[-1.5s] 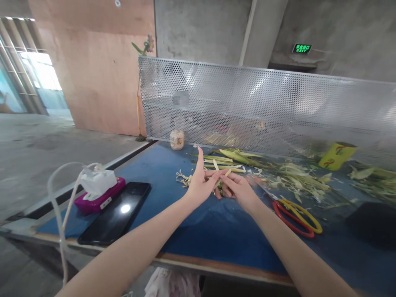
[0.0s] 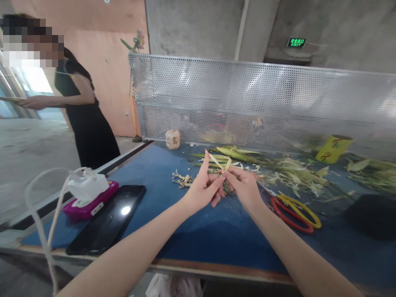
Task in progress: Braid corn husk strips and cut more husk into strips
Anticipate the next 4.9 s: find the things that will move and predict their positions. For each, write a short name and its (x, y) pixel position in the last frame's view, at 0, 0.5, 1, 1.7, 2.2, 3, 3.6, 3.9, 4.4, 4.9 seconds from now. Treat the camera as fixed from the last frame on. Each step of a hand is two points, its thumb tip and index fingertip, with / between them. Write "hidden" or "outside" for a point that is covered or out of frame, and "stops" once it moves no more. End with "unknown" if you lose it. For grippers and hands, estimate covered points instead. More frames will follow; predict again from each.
pale green corn husk braid: (223, 171) (221, 176) (219, 179) (216, 175) (210, 173) (214, 172) (215, 175) stops
left hand: (225, 177)/(204, 153) (228, 186)/(208, 161) (224, 182)/(208, 158) (220, 174)/(210, 162) (206, 165)/(205, 168) (216, 174)/(204, 160) (217, 180)/(208, 160) (216, 181)/(210, 158) (215, 180)/(207, 158) (219, 177)/(207, 159)
right hand: (222, 171)/(219, 176) (221, 172)/(215, 177) (221, 170)/(221, 171) (218, 174)/(218, 168) (221, 179)/(214, 174) (223, 174)/(222, 175) (220, 178)/(220, 179) (218, 179)/(219, 179) (216, 178)/(221, 179) (217, 176)/(221, 175)

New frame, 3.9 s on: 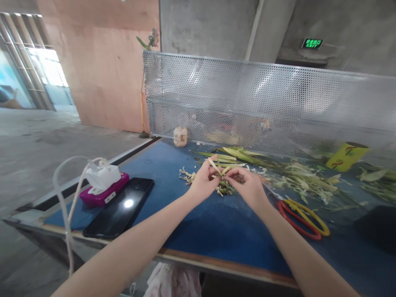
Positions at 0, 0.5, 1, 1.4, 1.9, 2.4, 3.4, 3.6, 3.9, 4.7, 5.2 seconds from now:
pale green corn husk braid: (222, 174) (222, 175) (223, 174) (224, 177) (224, 177) (228, 175) (225, 174) (224, 173) (222, 174) (229, 179) (229, 178)
left hand: (223, 179)/(218, 156) (223, 179)/(215, 156) (227, 176)/(215, 157) (228, 177)/(217, 162) (227, 178)/(211, 156) (228, 180)/(215, 154) (230, 179)/(220, 158) (229, 178)/(223, 160) (230, 181)/(223, 163) (233, 188)/(227, 167) (232, 188)/(225, 167)
right hand: (225, 178)/(227, 178) (224, 177)/(228, 178) (226, 175)/(229, 174) (230, 180)/(226, 179) (228, 180)/(230, 188) (227, 178)/(232, 187) (230, 176)/(232, 178) (230, 179)/(229, 179) (231, 184)/(223, 182) (229, 180)/(229, 176) (236, 184)/(230, 178)

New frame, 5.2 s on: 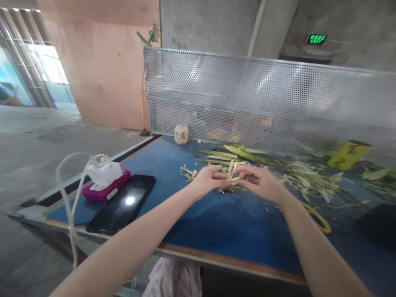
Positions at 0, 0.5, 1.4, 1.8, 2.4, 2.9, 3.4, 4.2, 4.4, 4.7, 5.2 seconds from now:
left hand: (234, 185)/(227, 164) (234, 190)/(228, 165) (228, 178)/(222, 160) (227, 180)/(222, 160) (229, 179)/(223, 161) (226, 179)/(223, 161) (225, 175)/(220, 160) (228, 173)/(226, 163) (228, 171)/(225, 162) (227, 169)/(229, 165) (225, 169)/(229, 167)
right hand: (237, 181)/(232, 175) (230, 182)/(237, 182) (234, 181)/(223, 173) (229, 179)/(223, 175) (229, 180)/(227, 175) (230, 181)/(230, 178) (229, 183)/(224, 177) (235, 181)/(227, 174) (233, 180)/(227, 172) (232, 179)/(228, 170) (233, 178)/(225, 169)

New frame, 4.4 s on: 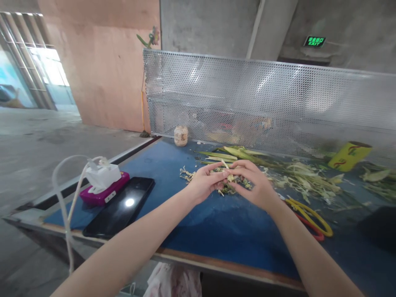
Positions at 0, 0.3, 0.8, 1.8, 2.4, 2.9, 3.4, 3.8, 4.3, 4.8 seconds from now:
left hand: (228, 173)/(225, 164) (226, 171)/(228, 167) (224, 171)/(229, 169) (228, 169)/(220, 156) (227, 172)/(217, 153) (225, 169)/(208, 151) (234, 178)/(207, 143) (235, 178)/(208, 141) (228, 167)/(201, 141) (230, 173)/(210, 145)
right hand: (232, 182)/(226, 174) (231, 181)/(227, 172) (233, 180)/(225, 171) (232, 177)/(236, 183) (235, 173)/(236, 181) (239, 170)/(239, 179) (232, 173)/(236, 184) (233, 176)/(235, 185) (233, 179)/(239, 189) (232, 171)/(234, 182)

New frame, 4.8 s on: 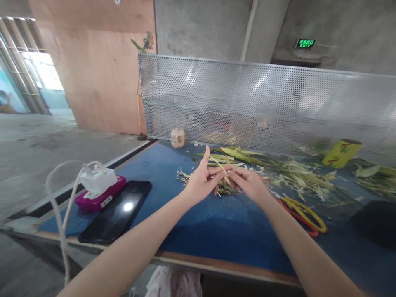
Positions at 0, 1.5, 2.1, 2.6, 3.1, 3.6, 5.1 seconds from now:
left hand: (225, 174)/(205, 146) (227, 177)/(216, 157) (227, 181)/(210, 153) (227, 183)/(208, 150) (225, 182)/(207, 154) (226, 179)/(208, 154) (224, 174)/(204, 152)
right hand: (228, 172)/(230, 182) (288, 152)/(287, 152) (228, 173)/(221, 172) (225, 176)/(220, 179) (223, 177)/(223, 177) (225, 173)/(225, 179) (228, 175)/(222, 176)

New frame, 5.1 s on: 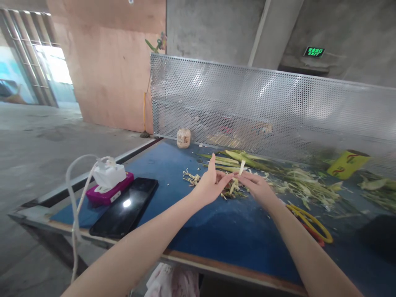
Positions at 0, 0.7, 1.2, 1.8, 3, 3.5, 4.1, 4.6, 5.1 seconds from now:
pale green corn husk braid: (238, 174) (235, 179) (236, 181) (236, 178) (241, 182) (241, 182) (244, 173) stops
left hand: (234, 177)/(213, 154) (235, 180)/(230, 158) (235, 174)/(225, 160) (237, 192)/(220, 158) (247, 189)/(224, 155) (242, 185)/(225, 155) (240, 180)/(222, 151) (239, 178)/(230, 161) (241, 180)/(231, 159)
right hand: (237, 178)/(230, 178) (234, 178)/(234, 178) (232, 181)/(233, 183) (232, 185)/(234, 188) (237, 183)/(242, 194) (238, 181)/(237, 191) (242, 176)/(239, 178) (246, 173)/(247, 178) (249, 168)/(249, 177)

